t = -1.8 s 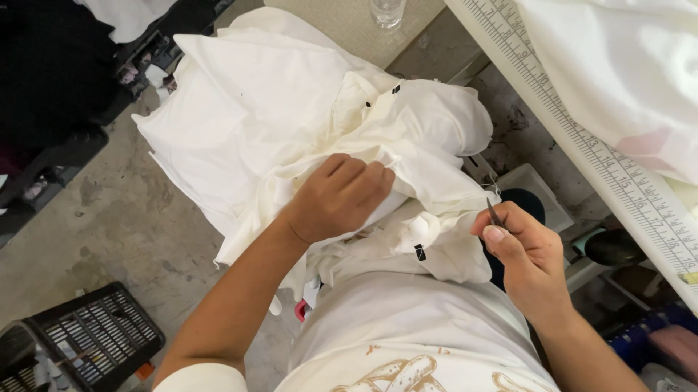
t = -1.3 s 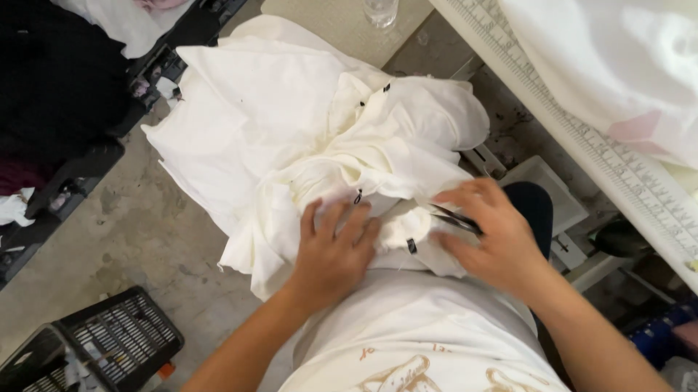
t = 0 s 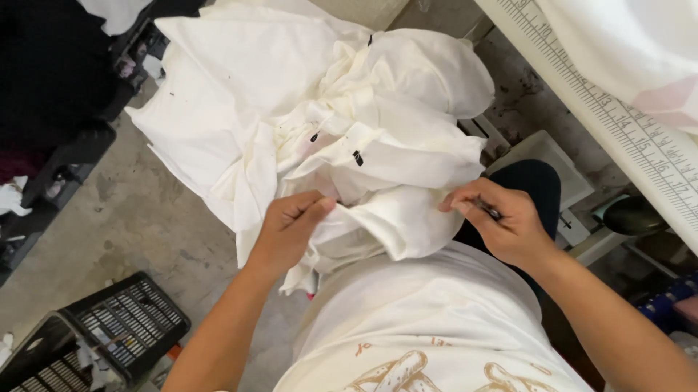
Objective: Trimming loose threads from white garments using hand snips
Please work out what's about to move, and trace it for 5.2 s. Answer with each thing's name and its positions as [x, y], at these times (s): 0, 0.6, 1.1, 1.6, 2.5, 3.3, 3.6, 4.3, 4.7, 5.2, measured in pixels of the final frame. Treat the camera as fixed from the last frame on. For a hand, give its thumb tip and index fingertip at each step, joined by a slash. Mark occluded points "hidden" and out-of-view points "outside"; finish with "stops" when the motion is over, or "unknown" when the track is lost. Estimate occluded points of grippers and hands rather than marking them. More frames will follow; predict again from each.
black metal thread snips: [486, 207] [452, 157] [461, 168] [448, 204] [442, 240] [490, 225] [457, 223] [457, 229] [596, 195] [453, 241]
white garment with black tag: [387, 221] [363, 199] [355, 199] [336, 212] [350, 217] stops
left hand: [325, 201]/[328, 218] [299, 203]/[307, 187] [403, 246]/[400, 255] [398, 231]/[398, 235] [417, 243]/[412, 250] [417, 243]/[411, 254] [419, 247]/[414, 254] [415, 243]/[416, 246] [415, 244]/[411, 247] [421, 245]/[416, 250]
right hand: [459, 202]/[447, 204] [423, 175]/[417, 176] [424, 184]/[422, 174] [414, 213]/[415, 207] [435, 249]/[460, 260] [493, 231]/[482, 249] [424, 219]/[423, 228] [434, 228]/[424, 221] [572, 190]/[552, 193] [449, 248]/[461, 253]

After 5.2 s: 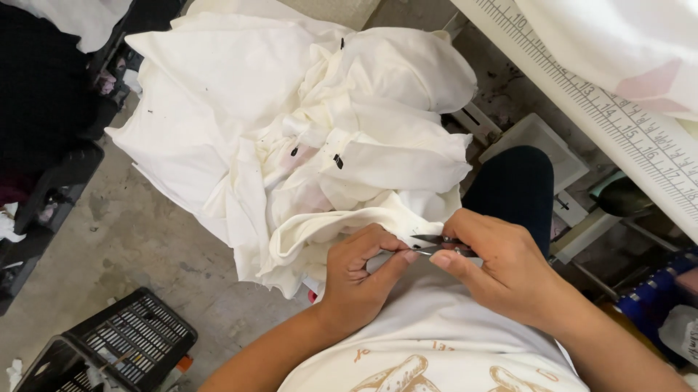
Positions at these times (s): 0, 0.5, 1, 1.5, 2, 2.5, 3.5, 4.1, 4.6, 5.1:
black metal thread snips: [445, 244] [441, 248] [462, 238] [478, 226] [457, 223] [459, 208] [437, 238] [440, 244] [442, 239] [454, 239]
white garment with black tag: [338, 223] [338, 225] [342, 222] [382, 227] [387, 230] [346, 227] [340, 222] [342, 222] [354, 225] [371, 202]
left hand: [412, 250]/[407, 256] [413, 252]/[408, 259] [409, 250]/[402, 258] [394, 236]/[391, 238] [387, 232]/[382, 235] [419, 265]/[415, 270] [408, 247]/[408, 259] [413, 250]/[409, 265] [407, 266]/[389, 228] [373, 209]/[370, 179]
right hand: [440, 253]/[454, 254] [433, 251]/[458, 264] [423, 253]/[420, 225] [446, 225]/[435, 223] [432, 226]/[428, 233] [433, 222]/[431, 219] [430, 247]/[445, 243] [430, 246]/[453, 259] [425, 244]/[450, 253] [436, 223]/[423, 205]

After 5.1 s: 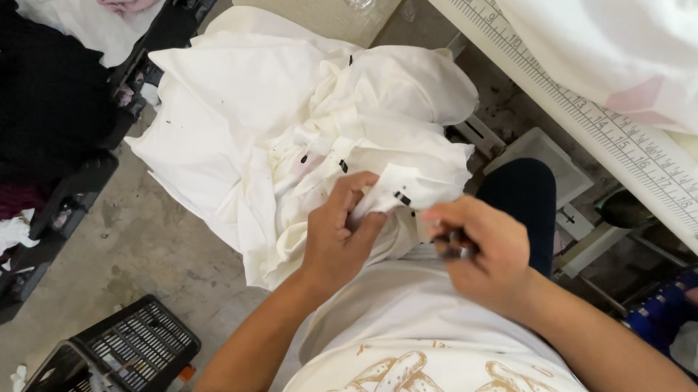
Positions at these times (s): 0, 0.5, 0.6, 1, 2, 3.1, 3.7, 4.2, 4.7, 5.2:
black metal thread snips: [455, 243] [448, 204] [473, 197] [451, 230] [431, 234] [466, 216] [452, 227] [455, 231] [433, 255] [435, 260]
white garment with black tag: [376, 207] [377, 227] [386, 227] [367, 226] [350, 188] stops
white garment with black tag: hidden hidden hidden hidden [389, 229] [392, 242] [354, 236] [352, 232] [358, 232] [359, 234]
left hand: [378, 214]/[375, 185] [421, 249]/[409, 220] [406, 231]/[404, 226] [411, 236]/[415, 231] [399, 246]/[382, 227] [372, 225]/[362, 240] [399, 250]/[386, 263] [392, 253]/[386, 267] [404, 260]/[396, 269] [408, 264]/[399, 277]
right hand: [438, 228]/[425, 210] [428, 213]/[422, 221] [443, 212]/[437, 212] [431, 235]/[426, 240] [418, 238]/[415, 195] [433, 231]/[428, 228] [417, 243]/[425, 243] [429, 236]/[429, 221] [426, 261]/[454, 274] [426, 265]/[455, 281]

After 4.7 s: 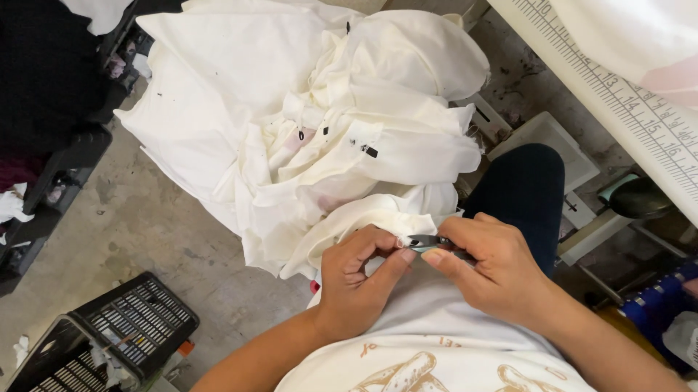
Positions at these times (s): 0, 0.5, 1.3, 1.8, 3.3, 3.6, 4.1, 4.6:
black metal thread snips: [438, 244] [439, 249] [461, 236] [467, 199] [455, 237] [454, 239] [451, 240] outside
white garment with black tag: [354, 172] [354, 172] [354, 172] [377, 164] [364, 165] stops
white garment with black tag: [360, 218] [361, 219] [369, 226] [382, 222] [363, 212] [363, 212] [367, 212] [397, 211]
left hand: [408, 249]/[400, 257] [413, 253]/[403, 266] [388, 259]/[390, 266] [362, 154]/[359, 163] [424, 241]/[413, 255] [427, 244]/[417, 257] [429, 245]/[417, 255] [357, 202]/[363, 208]
right hand: [431, 250]/[459, 264] [431, 253]/[460, 271] [434, 244]/[438, 251] [460, 207]/[453, 217] [458, 242]/[469, 246] [455, 244]/[467, 249] [454, 238]/[481, 264] outside

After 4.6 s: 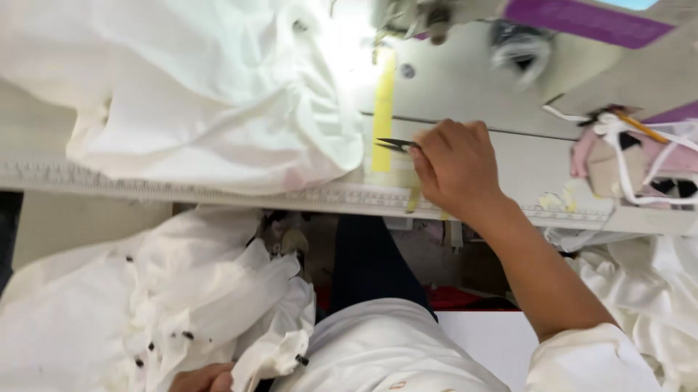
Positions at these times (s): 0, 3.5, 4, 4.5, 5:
white garment with black tag: [267, 348] [198, 380] stops
left hand: [226, 374]/[237, 373] outside outside [93, 387]/outside [155, 350]/[143, 341]

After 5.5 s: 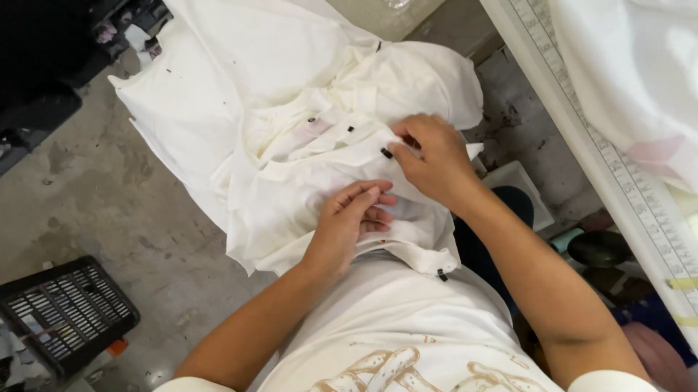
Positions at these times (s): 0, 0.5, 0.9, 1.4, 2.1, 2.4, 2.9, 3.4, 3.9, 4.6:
black metal thread snips: hidden hidden hidden [475, 245] [419, 208] [419, 211] [429, 203] [447, 178] [453, 172] [457, 164]
white garment with black tag: [354, 174] [357, 175] [348, 176] [349, 180] [347, 180] [347, 182] [344, 182] [372, 179] [371, 183] [389, 184]
left hand: [374, 189]/[387, 185] [388, 191]/[382, 190] [377, 190]/[375, 189] [383, 194]/[380, 196] [395, 199]/[394, 200] [398, 205]/[396, 206] [399, 206]/[396, 207] [359, 185]/[349, 161] [335, 187]/[349, 168] [405, 187]/[397, 158]
right hand: [391, 148]/[396, 135] [407, 204]/[406, 186] [466, 246]/[473, 214] [460, 259]/[463, 225] [412, 213]/[425, 226] [417, 215]/[433, 236] [436, 207]/[440, 235] [429, 183]/[428, 180] [432, 174]/[431, 173] [427, 177]/[428, 169]

